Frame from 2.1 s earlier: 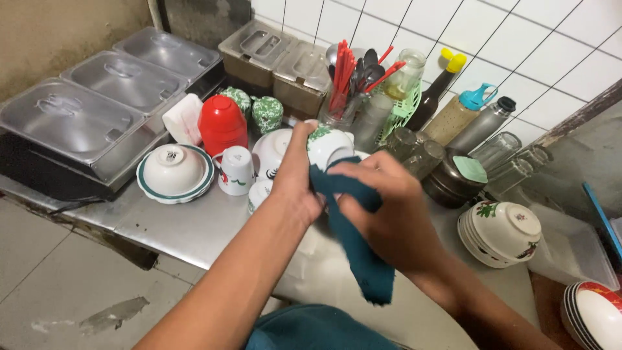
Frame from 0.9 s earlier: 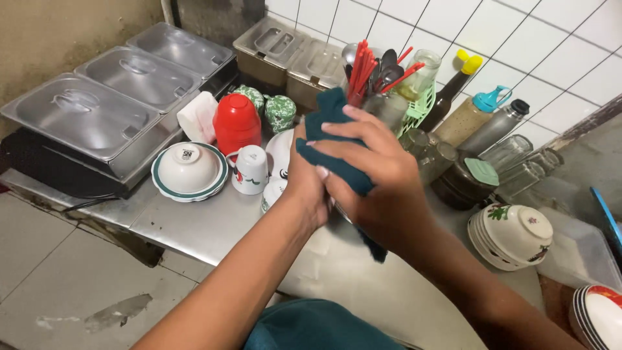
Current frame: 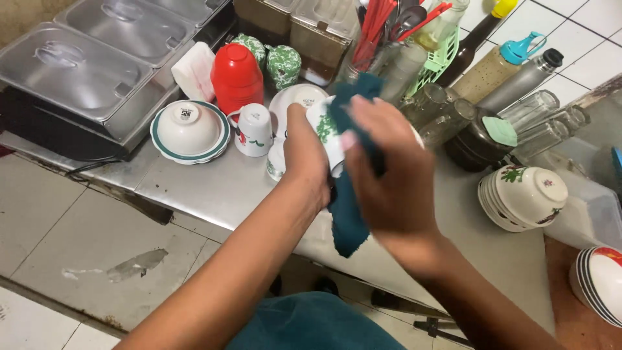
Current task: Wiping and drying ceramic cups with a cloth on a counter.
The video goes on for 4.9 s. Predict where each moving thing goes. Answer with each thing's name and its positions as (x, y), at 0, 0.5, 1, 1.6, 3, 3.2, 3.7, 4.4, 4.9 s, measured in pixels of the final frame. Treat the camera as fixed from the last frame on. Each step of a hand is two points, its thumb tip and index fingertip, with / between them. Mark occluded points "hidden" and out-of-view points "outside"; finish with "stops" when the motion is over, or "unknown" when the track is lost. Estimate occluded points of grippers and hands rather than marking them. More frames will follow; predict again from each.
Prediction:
white ceramic cup with green pattern: (328, 132) (329, 139) (360, 129) (355, 146) (343, 142) (346, 144) (353, 147) (342, 146) (354, 166)
dark teal cloth: (350, 170) (351, 166) (379, 179) (383, 197) (362, 160) (361, 167) (384, 159) (377, 148) (386, 140)
left hand: (305, 105)/(344, 108) (298, 115)/(339, 113) (340, 92)/(362, 96) (353, 106)/(369, 115) (338, 126)/(367, 134) (334, 125)/(362, 142) (334, 123)/(351, 128) (321, 117)/(350, 125) (340, 120)/(355, 134)
right hand: (348, 139)/(355, 109) (349, 153)/(363, 117) (411, 111)/(390, 102) (390, 131)/(379, 140) (365, 121)/(374, 100) (335, 188)/(364, 117) (389, 136)/(389, 109) (376, 135)/(386, 115) (387, 118)/(400, 109)

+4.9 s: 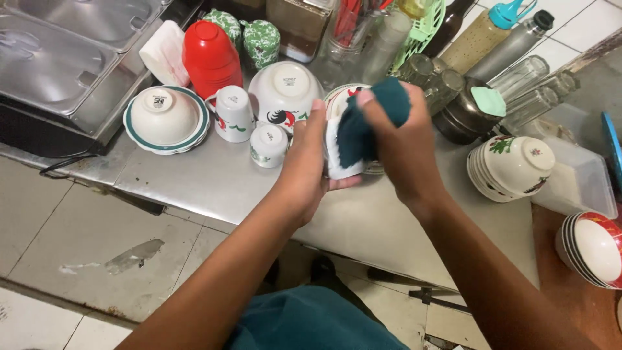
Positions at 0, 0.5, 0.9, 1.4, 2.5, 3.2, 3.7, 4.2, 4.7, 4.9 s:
white ceramic cup with green pattern: (335, 151) (341, 180) (347, 166) (354, 149) (376, 159) (404, 160) (409, 168) (390, 150) (392, 159) (392, 161)
dark teal cloth: (367, 122) (355, 137) (353, 142) (373, 160) (436, 152) (464, 156) (464, 140) (450, 158) (449, 155) (448, 160)
left hand: (316, 102)/(335, 115) (325, 111)/(333, 129) (326, 104)/(333, 127) (359, 131)/(349, 142) (368, 123)/(387, 125) (401, 111)/(400, 136) (404, 115)/(400, 137) (398, 104)/(379, 134) (399, 112)/(396, 133) (399, 119)/(392, 140)
right hand: (366, 98)/(382, 86) (346, 125)/(364, 107) (338, 136)/(364, 112) (380, 150)/(385, 131) (418, 157)/(444, 116) (446, 168)/(454, 126) (449, 133)/(460, 104) (436, 152)/(422, 129) (432, 162)/(445, 119) (437, 174)/(426, 135)

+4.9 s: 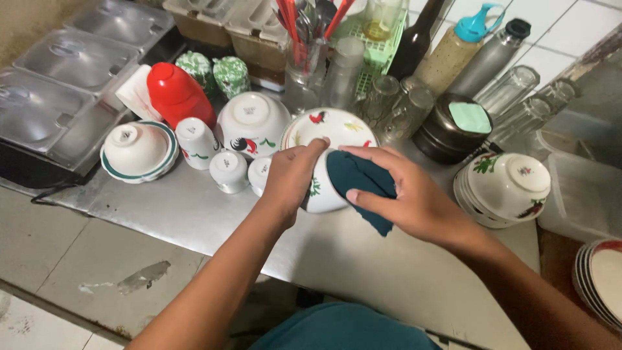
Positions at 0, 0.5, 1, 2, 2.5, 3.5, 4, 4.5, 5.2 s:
dark teal cloth: (363, 183) (351, 184) (370, 191) (359, 191) (360, 196) (353, 198) (350, 200) (352, 191) (358, 196)
left hand: (324, 142)/(329, 163) (328, 136)/(336, 156) (355, 155)/(344, 163) (347, 146)/(342, 166) (343, 150)/(345, 175) (329, 149)/(334, 172) (341, 154)/(334, 181) (329, 144)/(327, 166) (340, 147)/(330, 166)
right hand: (351, 199)/(341, 157) (351, 205)/(337, 181) (346, 191)/(344, 205) (368, 208)/(356, 164) (357, 216)/(346, 183) (356, 226)/(341, 185) (340, 216)/(338, 200) (357, 179)/(358, 159) (339, 199)/(339, 208)

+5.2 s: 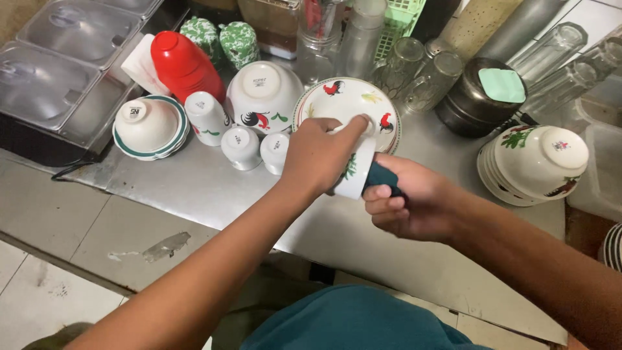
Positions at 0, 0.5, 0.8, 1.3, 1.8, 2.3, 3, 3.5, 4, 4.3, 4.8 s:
white ceramic cup with green pattern: (354, 165) (345, 166) (352, 173) (339, 165) (345, 172) (335, 170) (340, 165) (358, 167) (355, 155) (362, 161) (354, 161)
dark teal cloth: (381, 178) (382, 171) (381, 175) (376, 173) (368, 178) (371, 180) (376, 180) (384, 179) (392, 168) stops
left hand: (364, 123)/(350, 144) (353, 116)/(350, 147) (361, 129)/(347, 160) (343, 124)/(341, 152) (353, 125)/(346, 156) (343, 132)/(344, 153) (343, 119)/(342, 145) (358, 120)/(338, 132) (349, 108)/(354, 140) (362, 114)/(353, 136) (357, 110)/(358, 144)
right hand: (360, 181)/(359, 190) (368, 188)/(366, 162) (365, 174)/(375, 200) (376, 172)/(366, 154) (362, 164)/(364, 184) (368, 202)/(367, 160) (376, 183)/(370, 162) (372, 170)/(379, 192) (379, 183)/(387, 156) (376, 153)/(383, 180) (376, 185)/(391, 162)

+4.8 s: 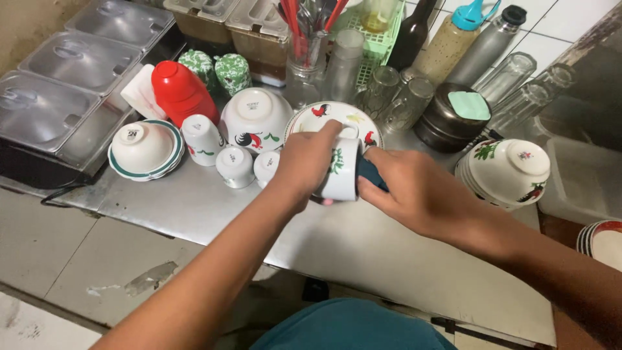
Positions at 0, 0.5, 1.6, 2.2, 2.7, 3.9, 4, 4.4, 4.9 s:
white ceramic cup with green pattern: (340, 168) (331, 170) (340, 184) (328, 184) (345, 181) (342, 189) (338, 190) (357, 188) (323, 186)
dark teal cloth: (369, 172) (364, 179) (369, 179) (362, 187) (371, 189) (372, 191) (373, 192) (381, 198) (352, 191)
left hand: (340, 124)/(343, 154) (332, 128)/(336, 155) (338, 145)/(344, 172) (328, 145)/(332, 168) (348, 142)/(341, 161) (338, 134)/(340, 173) (338, 139)/(342, 174) (355, 149)/(335, 157) (321, 148)/(323, 171)
right hand: (360, 186)/(371, 168) (362, 181)/(359, 173) (366, 190)/(363, 177) (359, 208)/(358, 175) (366, 181)/(374, 206) (370, 199)/(367, 179) (361, 212)/(370, 193) (363, 193)/(366, 211) (346, 210)/(350, 176)

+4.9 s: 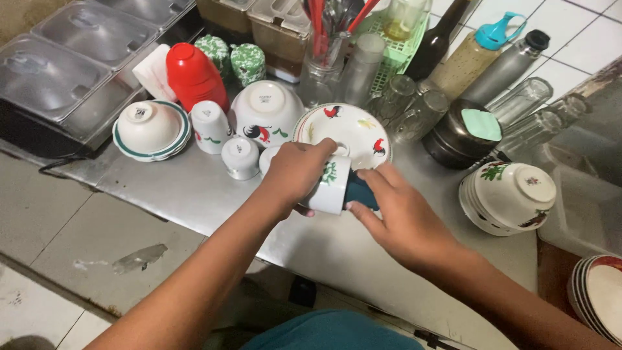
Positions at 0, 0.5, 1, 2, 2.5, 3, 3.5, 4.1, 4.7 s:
white ceramic cup with green pattern: (330, 183) (336, 192) (329, 192) (346, 189) (343, 165) (370, 162) (368, 179) (370, 180) (364, 173)
dark teal cloth: (360, 192) (362, 206) (368, 199) (395, 190) (456, 168) (435, 189) (430, 184) (428, 175) (424, 169)
left hand: (334, 144)/(331, 168) (337, 151)/(323, 159) (345, 155)/(340, 177) (375, 149)/(376, 169) (338, 123)/(349, 137) (359, 125)/(372, 140) (369, 164)/(387, 154) (367, 163)/(385, 154) (364, 150)/(382, 143)
right hand: (351, 209)/(359, 176) (348, 194)/(347, 224) (351, 210)/(350, 181) (418, 191)/(402, 180) (480, 177)/(476, 159) (443, 170)/(456, 145) (412, 164)/(421, 137) (413, 149)/(410, 132) (409, 137)/(406, 120)

